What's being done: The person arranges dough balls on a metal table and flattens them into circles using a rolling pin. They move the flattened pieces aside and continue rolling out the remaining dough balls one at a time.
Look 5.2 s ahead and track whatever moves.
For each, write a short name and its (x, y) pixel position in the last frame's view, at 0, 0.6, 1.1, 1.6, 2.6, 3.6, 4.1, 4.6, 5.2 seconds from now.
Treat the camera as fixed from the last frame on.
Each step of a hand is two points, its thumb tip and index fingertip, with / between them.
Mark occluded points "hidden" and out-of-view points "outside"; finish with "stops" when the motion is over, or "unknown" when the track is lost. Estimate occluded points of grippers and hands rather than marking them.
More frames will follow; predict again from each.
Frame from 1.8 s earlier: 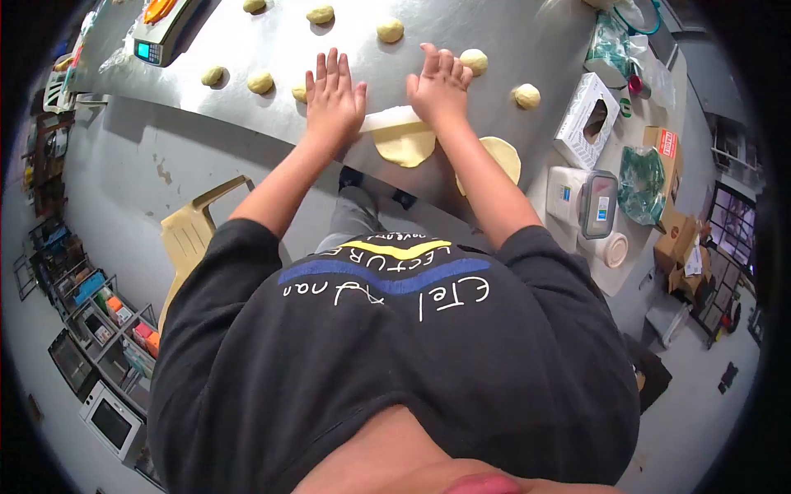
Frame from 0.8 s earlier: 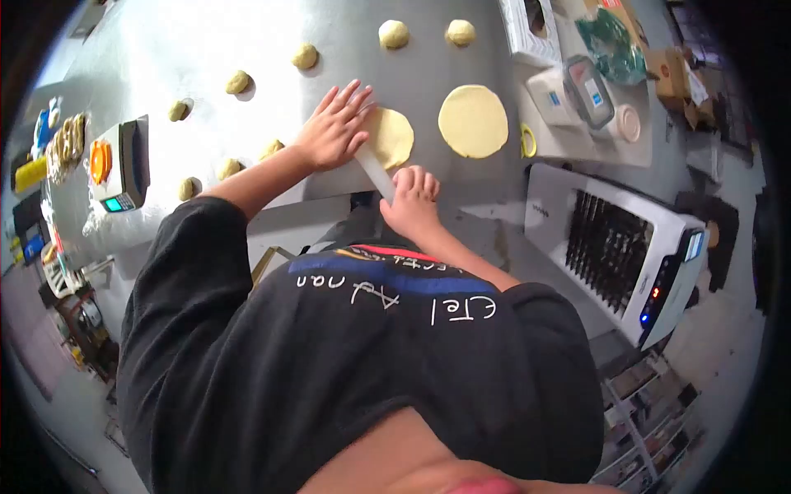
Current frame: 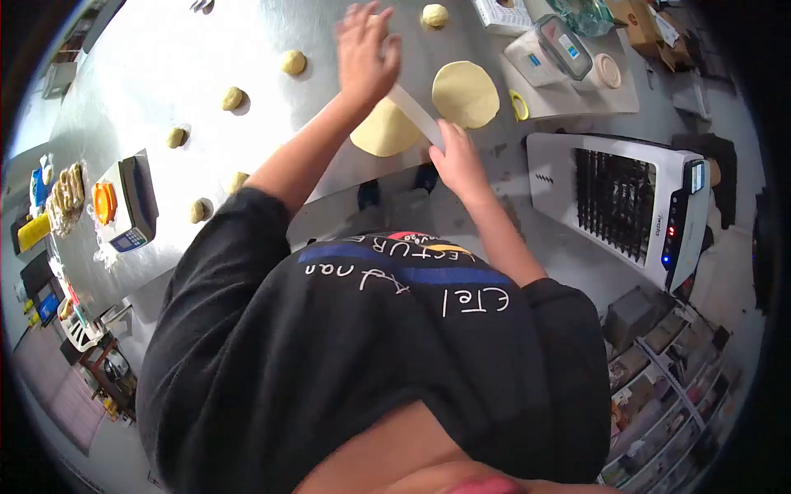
white rolling pin: (409, 107) (372, 130) (374, 116) (379, 153) (410, 104) (370, 90) (360, 71) (374, 49) (376, 43)
piece of yellow dough: (239, 183) (239, 183) (239, 183) (239, 183) (239, 183) (239, 183) (239, 183) (255, 176) (275, 169)
left hand: (395, 44)/(395, 20) (341, 113)/(323, 88) (343, 93)/(316, 65) (340, 163)/(350, 139) (407, 40)/(400, 13) (314, 74)/(277, 52) (422, 121)/(408, 87) (304, 142)/(267, 127) (302, 173)/(263, 130)
right hand: (431, 148)/(436, 125) (404, 109)/(408, 94) (400, 76)/(406, 48) (418, 166)/(411, 147) (433, 146)/(433, 120) (385, 24)/(383, 7) (409, 54)/(387, 44) (429, 50)/(414, 28) (403, 100)/(402, 68)

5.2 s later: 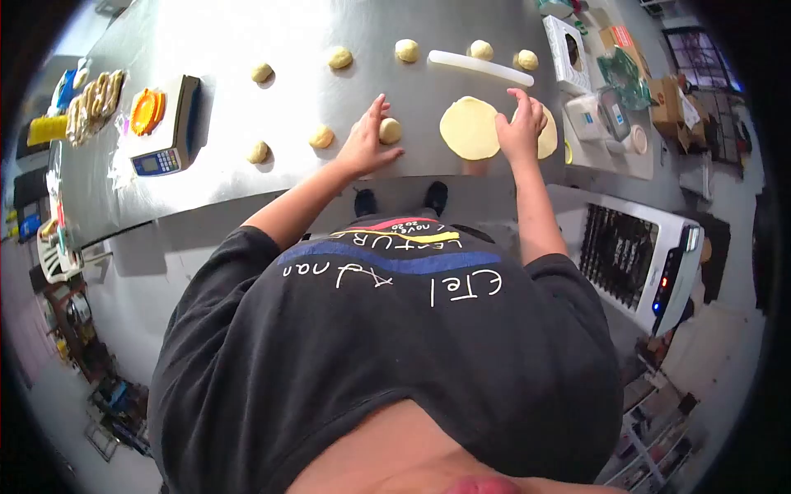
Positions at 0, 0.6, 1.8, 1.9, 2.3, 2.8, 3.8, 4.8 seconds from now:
white rolling pin: (483, 65) (483, 65) (483, 65) (483, 65) (483, 65) (477, 65) (370, 138) (380, 108)
piece of yellow dough: (321, 137) (321, 137) (321, 137) (321, 137) (321, 137) (306, 136) (290, 131) (293, 136)
left hand: (396, 147)/(379, 94) (397, 150)/(383, 98) (431, 136)/(412, 92) (433, 137)/(411, 90) (425, 131)/(413, 91) (312, 149)/(307, 126) (310, 144)/(293, 117) (356, 80)/(338, 53)
right hand: (501, 116)/(510, 92) (495, 143)/(503, 116) (368, 123)/(366, 122) (372, 123)/(367, 120) (377, 113)/(369, 109) (512, 82)/(507, 67) (422, 138)/(407, 126) (412, 82)/(416, 64)

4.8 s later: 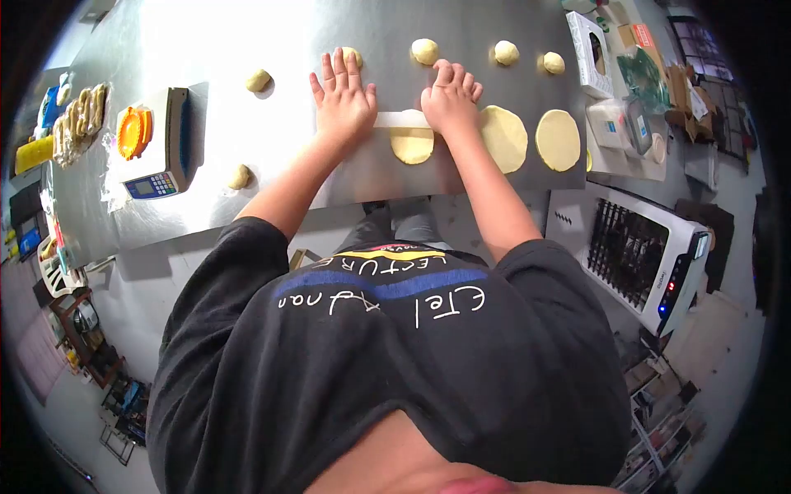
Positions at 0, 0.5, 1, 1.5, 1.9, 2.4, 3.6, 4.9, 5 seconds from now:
white rolling pin: (398, 120) (390, 158) (458, 98) (476, 81) (484, 97) (471, 82) (479, 86) stops
piece of yellow dough: (412, 138) (412, 138) (412, 138) (409, 144) (402, 146) (397, 145) (403, 147) stops
left hand: (370, 89)/(348, 57) (369, 170)/(374, 143) (387, 133)/(381, 102) (412, 134)/(415, 124) (397, 152)/(394, 146) (390, 154)/(385, 148) (395, 137)/(393, 127) (408, 179)/(409, 130) (412, 178)/(410, 130)
right hand: (433, 91)/(438, 70) (432, 160)/(431, 129) (504, 133)/(493, 112) (520, 100)/(515, 72) (535, 116)/(533, 88) (524, 104)/(512, 82) (428, 144)/(426, 134) (450, 159)/(436, 128) (449, 159)/(436, 126)

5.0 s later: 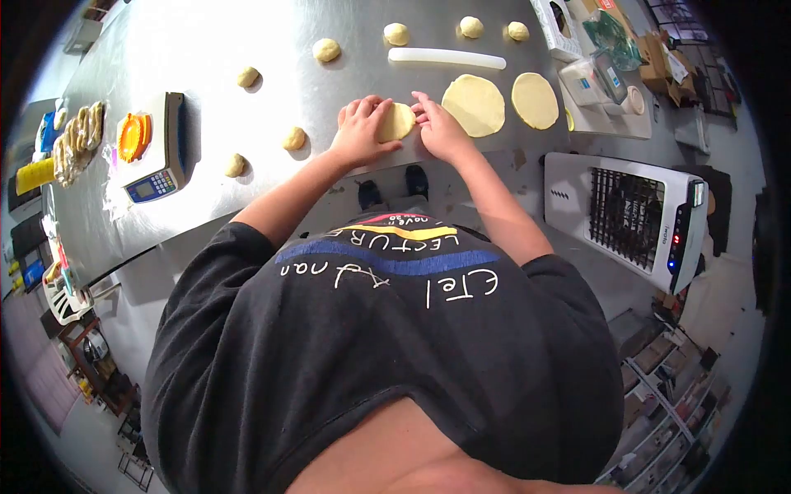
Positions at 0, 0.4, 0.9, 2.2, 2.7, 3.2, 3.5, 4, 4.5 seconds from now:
left hand: (397, 145)/(389, 101) (399, 144)/(389, 101) (399, 141)/(387, 102) (417, 123)/(390, 99) (419, 107)/(388, 76) (333, 90)/(331, 84) (377, 107)/(382, 102) (393, 147)/(361, 96) (425, 93)/(407, 67)
right hand: (429, 124)/(413, 96) (428, 126)/(421, 91) (423, 147)/(436, 101) (477, 120)/(486, 76) (489, 66)/(471, 52) (485, 61)/(468, 52) (483, 60)/(467, 51) (485, 65)/(468, 52) (501, 96)/(488, 73)

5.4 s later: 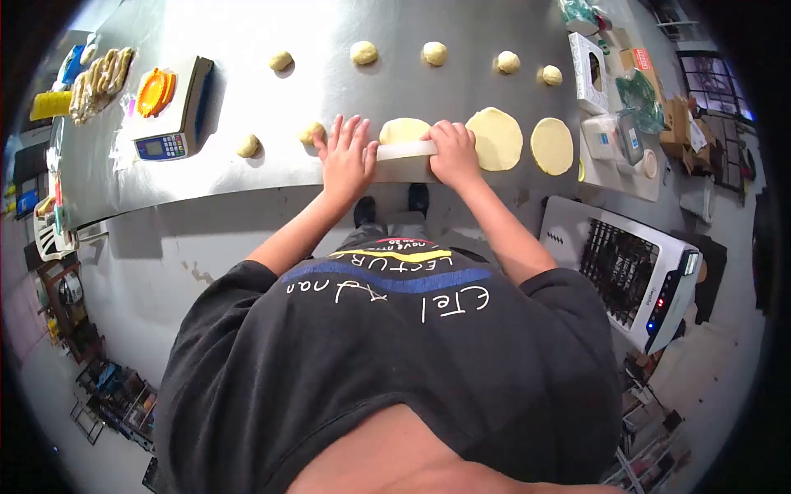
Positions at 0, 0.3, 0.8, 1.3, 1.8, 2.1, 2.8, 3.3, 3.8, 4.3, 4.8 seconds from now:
white rolling pin: (398, 151) (394, 139) (399, 136) (401, 153) (429, 138) (403, 151) (405, 143) (390, 138) (395, 156) (415, 154) (447, 132)
left hand: (374, 146)/(368, 125) (372, 122)/(356, 98) (379, 122)/(364, 95) (379, 143)/(392, 120) (441, 98)/(451, 71) (386, 129)/(389, 100) (379, 150)/(362, 127) (372, 137)/(364, 112) (362, 147)/(379, 120) (445, 113)/(460, 90) (440, 69)/(438, 44)
right hand: (438, 150)/(427, 139) (426, 130)/(431, 113) (428, 124)/(433, 91) (421, 182)/(427, 170) (433, 169)/(453, 152) (423, 175)/(428, 159) (424, 124)/(426, 110) (416, 120)/(422, 106) (421, 185)/(423, 171) (404, 187)/(429, 170) (454, 170)/(462, 150)

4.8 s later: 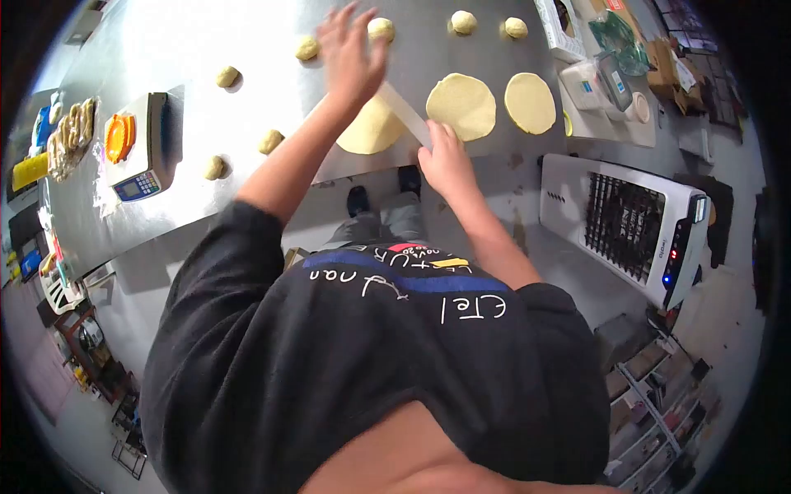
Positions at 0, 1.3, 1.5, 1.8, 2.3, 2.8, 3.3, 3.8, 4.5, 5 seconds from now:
white rolling pin: (402, 110) (363, 152) (362, 146) (384, 135) (423, 90) (435, 51) (424, 48) stops
left hand: (380, 45)/(371, 19) (326, 168)/(331, 142) (328, 138)/(340, 113) (390, 94)/(399, 61) (397, 42)/(377, 15) (360, 100)/(347, 82) (217, 184)/(192, 178) (267, 162)/(281, 129) (276, 161)/(273, 127) (310, 128)/(306, 96)
right hand: (422, 148)/(427, 125) (406, 160)/(394, 142) (393, 179)/(394, 160) (397, 170)/(416, 149) (457, 135)/(459, 96) (488, 67)/(465, 48) (460, 41)/(458, 15) (371, 139)/(364, 114) (374, 129)/(366, 104) (246, 134)/(240, 120)

